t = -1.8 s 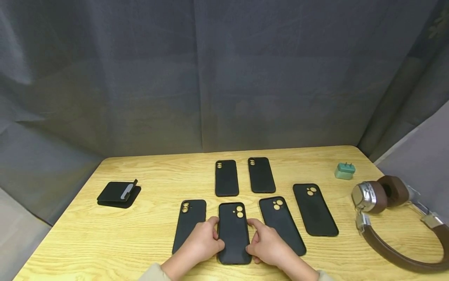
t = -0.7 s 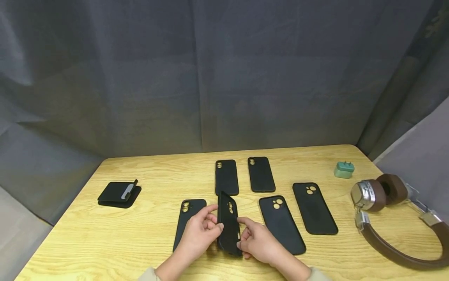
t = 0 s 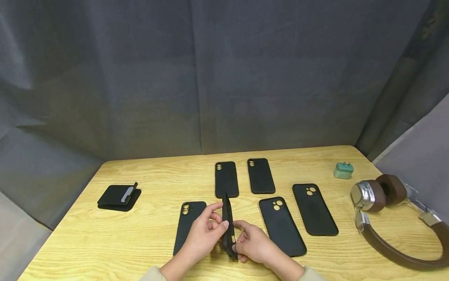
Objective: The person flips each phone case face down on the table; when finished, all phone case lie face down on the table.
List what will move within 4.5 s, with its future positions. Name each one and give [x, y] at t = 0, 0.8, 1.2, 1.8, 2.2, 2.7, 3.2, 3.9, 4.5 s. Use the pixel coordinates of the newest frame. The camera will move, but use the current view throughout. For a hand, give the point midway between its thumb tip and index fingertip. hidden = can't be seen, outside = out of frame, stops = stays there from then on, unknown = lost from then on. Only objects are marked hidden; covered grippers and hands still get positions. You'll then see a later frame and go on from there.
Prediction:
black phone case with two vertical camera holes: [229, 226] [232, 227] [233, 228] [233, 226] [233, 226] [234, 221] [233, 217] [233, 213] [233, 217]
left hand: [233, 211] [239, 210] [240, 211] [241, 211] [240, 211] [231, 214] [232, 219] [226, 214] [226, 218]
right hand: [238, 232] [241, 233] [244, 230] [239, 234] [239, 233] [240, 227] [243, 225] [250, 226] [252, 229]

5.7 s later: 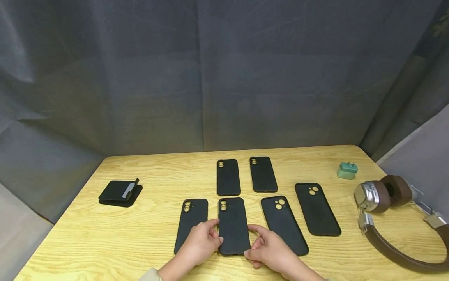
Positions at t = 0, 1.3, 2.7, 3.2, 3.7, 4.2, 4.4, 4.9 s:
black phone case with diagonal camera holes: [284, 224] [284, 224] [284, 225] [283, 225] [282, 224] [276, 221] [274, 220] [270, 220]
left hand: [228, 227] [239, 218] [273, 211] [271, 211] [270, 206] [268, 201] stops
right hand: [252, 237] [263, 228] [302, 226] [301, 229] [301, 229] [293, 227] [289, 228] [281, 229]

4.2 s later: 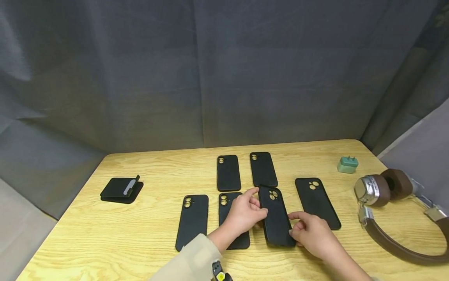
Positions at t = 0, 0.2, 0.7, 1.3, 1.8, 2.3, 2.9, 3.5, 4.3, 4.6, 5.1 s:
black phone case with diagonal camera holes: [276, 216] [274, 215] [270, 216] [270, 217] [271, 217] [273, 218] [273, 219] [273, 217] [275, 202] stops
right hand: [293, 222] [289, 223] [281, 225] [279, 227] [278, 225] [284, 216] [278, 221] [279, 221] [289, 214] [290, 214] [293, 216]

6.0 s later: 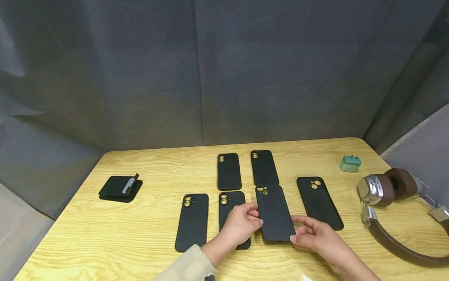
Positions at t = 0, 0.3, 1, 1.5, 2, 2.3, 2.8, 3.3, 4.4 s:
black phone case with diagonal camera holes: [275, 213] [274, 215] [276, 216] [277, 216] [288, 227] stops
left hand: [266, 211] [266, 214] [267, 215] [266, 216] [266, 212] [273, 205] [294, 199] [305, 196] [310, 198]
right hand: [295, 225] [295, 228] [295, 230] [294, 230] [297, 227] [309, 218] [333, 211] [345, 211] [342, 214]

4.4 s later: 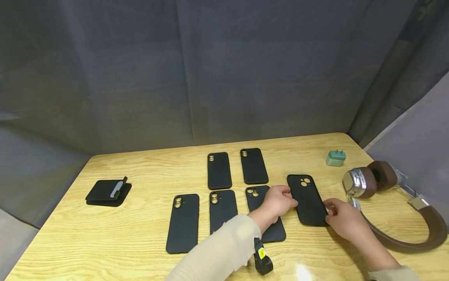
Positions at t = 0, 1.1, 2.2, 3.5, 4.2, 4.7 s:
black phone case with diagonal camera holes: [308, 200] [298, 202] [296, 207] [297, 206] [299, 206] [305, 193]
left hand: [298, 193] [291, 182] [294, 183] [296, 182] [297, 182] [293, 191]
right hand: [329, 207] [316, 217] [307, 222] [305, 212] [307, 210] [316, 201]

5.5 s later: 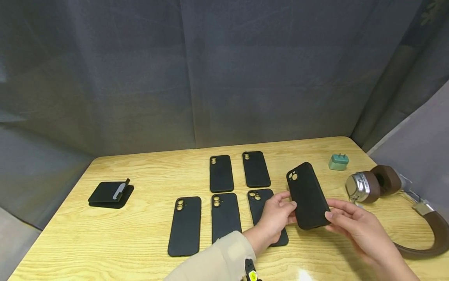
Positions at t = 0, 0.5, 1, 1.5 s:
black phone case with diagonal camera holes: [309, 196] [310, 200] [310, 207] [309, 213]
right hand: [329, 205] [332, 214] [331, 219] [335, 225]

